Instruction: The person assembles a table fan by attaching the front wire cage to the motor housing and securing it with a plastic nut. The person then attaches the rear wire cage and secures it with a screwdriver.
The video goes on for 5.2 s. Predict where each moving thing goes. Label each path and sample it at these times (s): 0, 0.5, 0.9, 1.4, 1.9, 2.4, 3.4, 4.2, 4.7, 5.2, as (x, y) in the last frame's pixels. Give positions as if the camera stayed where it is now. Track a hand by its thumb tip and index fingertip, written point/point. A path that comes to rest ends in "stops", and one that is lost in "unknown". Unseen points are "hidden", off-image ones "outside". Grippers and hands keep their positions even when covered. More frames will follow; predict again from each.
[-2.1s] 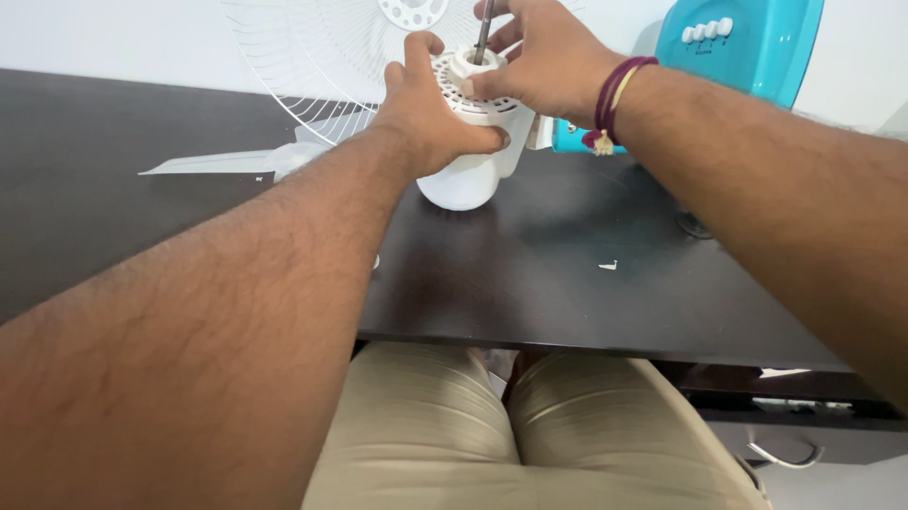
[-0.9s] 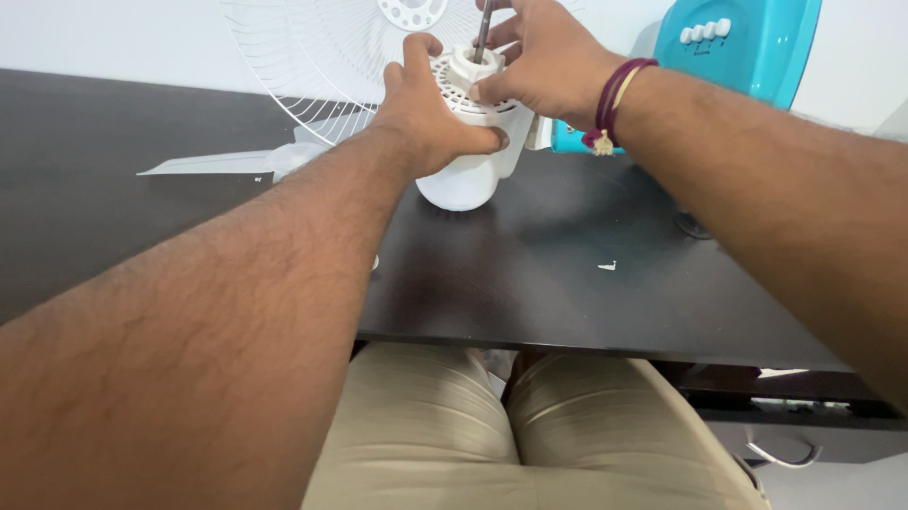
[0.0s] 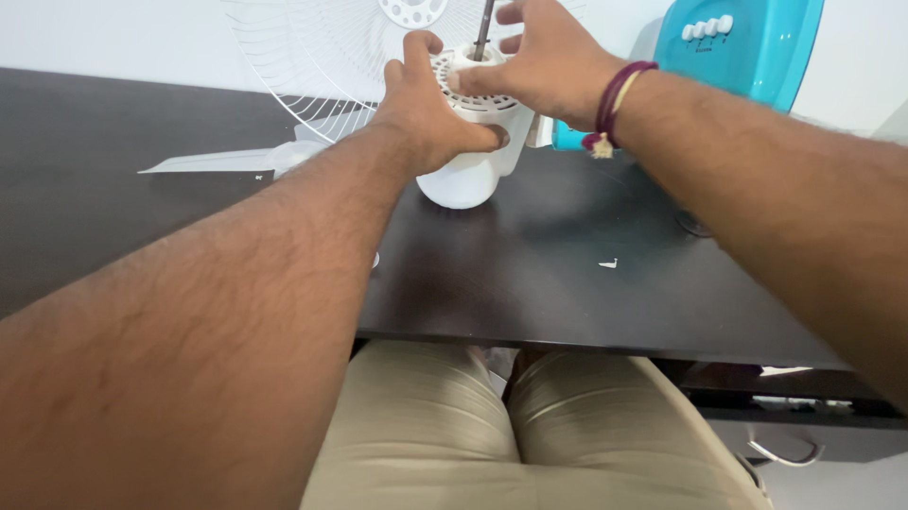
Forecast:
white plastic ring nut: (475, 60) (477, 60) (474, 61) (477, 58) (545, 66) (602, 72) (586, 91) stops
white wire fan cage: (392, 28) (392, 28) (392, 28) (392, 28) (392, 28) (392, 28) (392, 28) (383, 46) (266, 17) (340, 11)
left hand: (497, 149)/(431, 42) (499, 149)/(431, 42) (498, 148)/(430, 42) (500, 148)/(432, 41) (496, 149)/(428, 46) (505, 138)/(429, 37) (284, 53)/(278, 108) (241, 31)/(276, 37) outside unknown
right hand: (469, 88)/(495, 10) (461, 80)/(489, 7) (489, 76)/(491, 32) (471, 82)/(482, 14) unknown

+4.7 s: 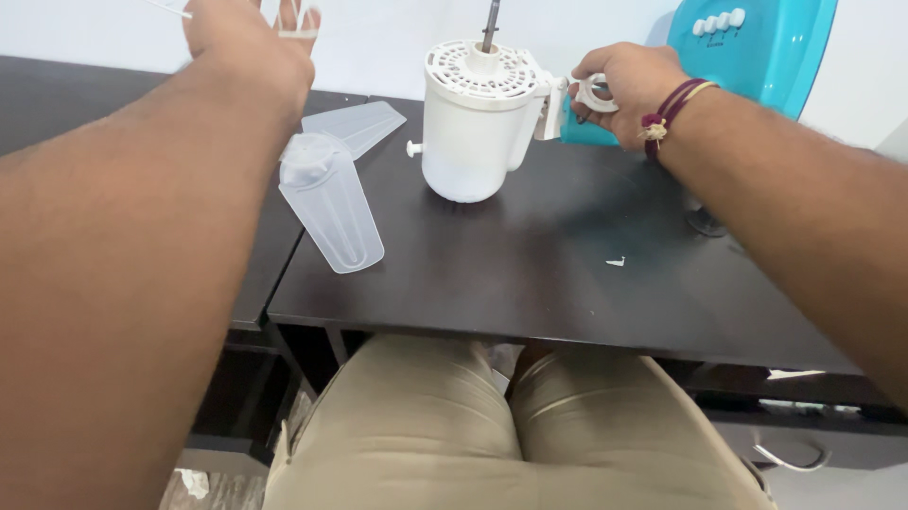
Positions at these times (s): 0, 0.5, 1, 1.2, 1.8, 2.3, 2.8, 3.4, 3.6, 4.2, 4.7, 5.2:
white plastic ring nut: (599, 92) (598, 91) (639, 49) (641, 15) (660, 57) (668, 85) (681, 88) (681, 94) (683, 99) (677, 94) (662, 126) (667, 117)
white wire fan cage: (277, 11) (352, 7) (424, 2) outside outside outside outside (487, 1) (490, 5) (475, 21) (480, 73) (486, 69)
right hand: (580, 64)/(585, 69) (579, 62)/(584, 70) outside outside (666, 24)/outside (682, 51)/(652, 35) (709, 31)/(658, 37) (715, 29)/(655, 45) (716, 33)/(657, 49) (716, 27)/(648, 44) (693, 66)/(642, 88) (696, 44)/(642, 80)

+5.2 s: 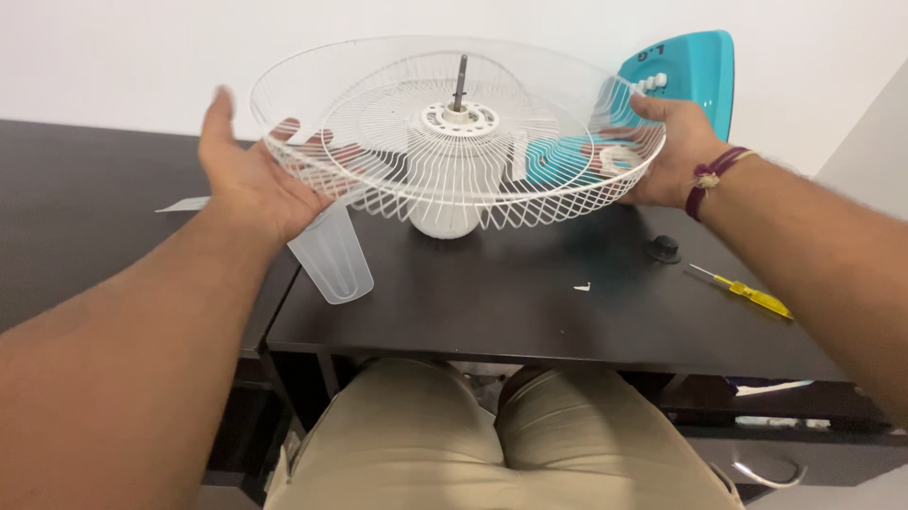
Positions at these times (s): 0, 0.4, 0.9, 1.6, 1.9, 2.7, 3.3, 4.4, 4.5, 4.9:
white plastic ring nut: (619, 160) (638, 162) (626, 44) (511, 83) (492, 68) (468, 72) (467, 105) (466, 113) stops
left hand: (215, 99)/(306, 121) (242, 85)/(299, 101) (280, 64)/(259, 58) (473, 145)/(432, 116) (473, 148)/(431, 117) (481, 159)/(426, 108) (480, 158)/(437, 90) (482, 70)/(470, 70) stops
right hand: (636, 100)/(595, 130) (636, 105)/(628, 129) (625, 46)/(634, 22) (531, 57)/(514, 75) (489, 56)/(494, 60) (472, 97)/(475, 50) (466, 128)/(467, 94) (458, 130)/(474, 109) (457, 130)/(478, 105) (462, 131)/(491, 106)

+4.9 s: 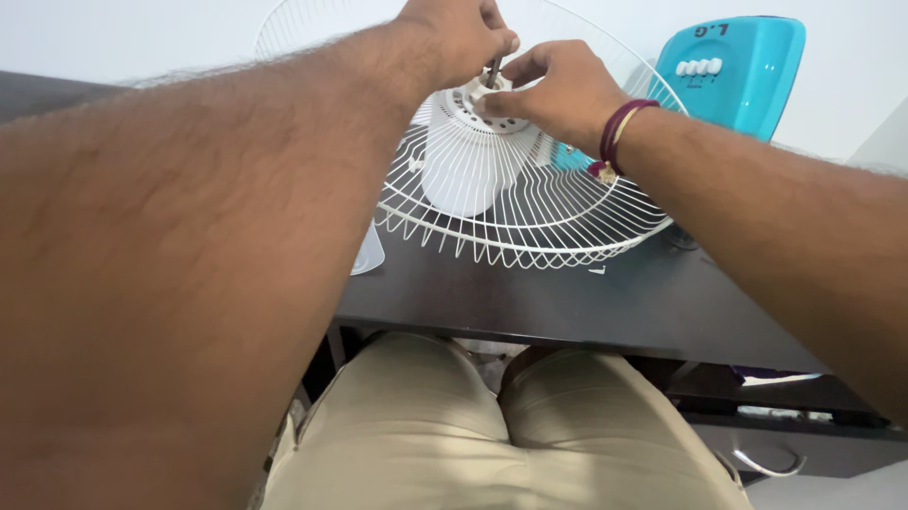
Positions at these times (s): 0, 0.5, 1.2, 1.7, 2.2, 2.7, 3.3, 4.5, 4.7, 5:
right hand: (485, 109)/(517, 84) (484, 109)/(502, 71) (482, 97)/(506, 80) (479, 108)/(511, 74) (475, 116)/(521, 78) (474, 127)/(526, 89) (474, 133)/(520, 87) (473, 131)/(512, 74) (477, 131)/(527, 85) (475, 133)/(522, 103)

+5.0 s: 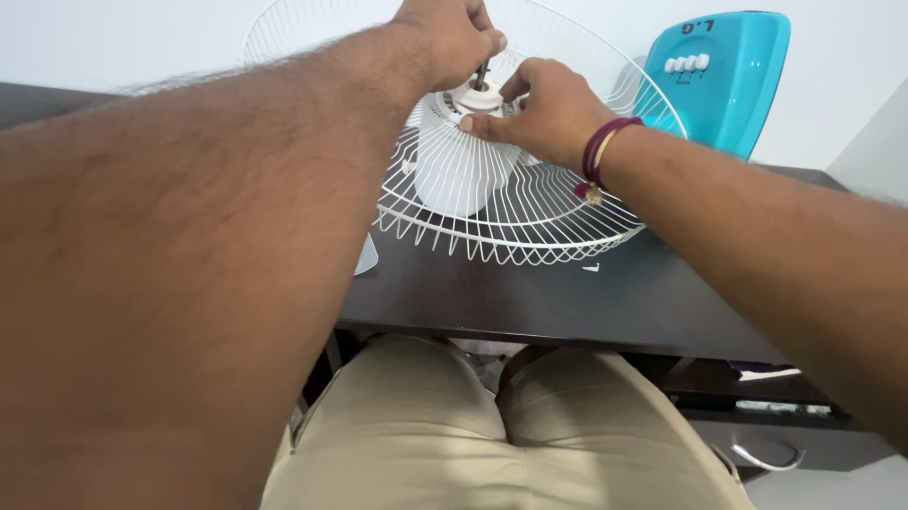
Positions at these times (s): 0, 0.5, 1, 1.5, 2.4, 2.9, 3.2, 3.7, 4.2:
right hand: (467, 133)/(514, 103) (466, 130)/(498, 57) (468, 128)/(514, 93) (470, 129)/(514, 97) (467, 127)/(505, 69) (465, 127)/(517, 96) (466, 125)/(504, 103) (467, 129)/(503, 96) (470, 130)/(494, 70)

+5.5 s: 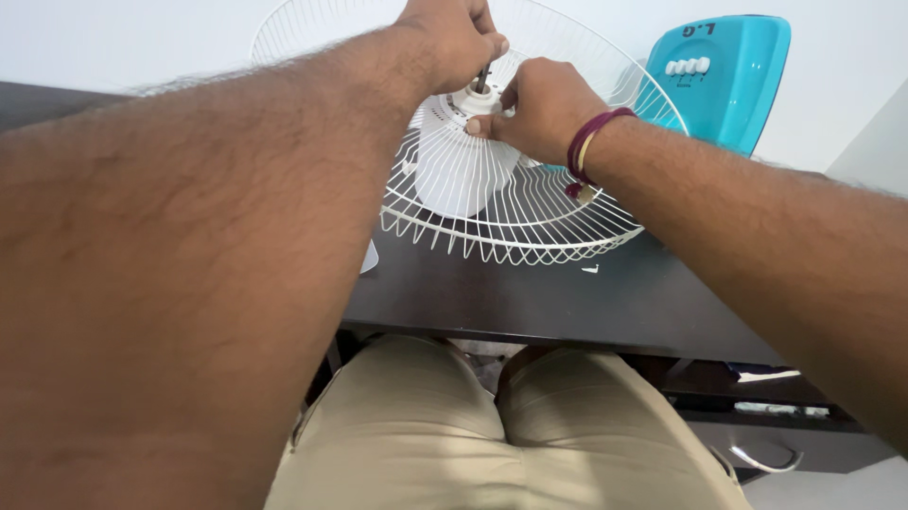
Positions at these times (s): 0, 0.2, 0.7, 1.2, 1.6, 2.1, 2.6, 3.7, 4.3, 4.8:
right hand: (472, 132)/(514, 109) (470, 135)/(512, 95) (468, 134)/(532, 94) (462, 130)/(523, 94) (460, 132)/(503, 71) (460, 134)/(489, 68) (463, 142)/(483, 69) (466, 134)/(511, 94) (463, 132)/(512, 109) (463, 129)/(520, 91)

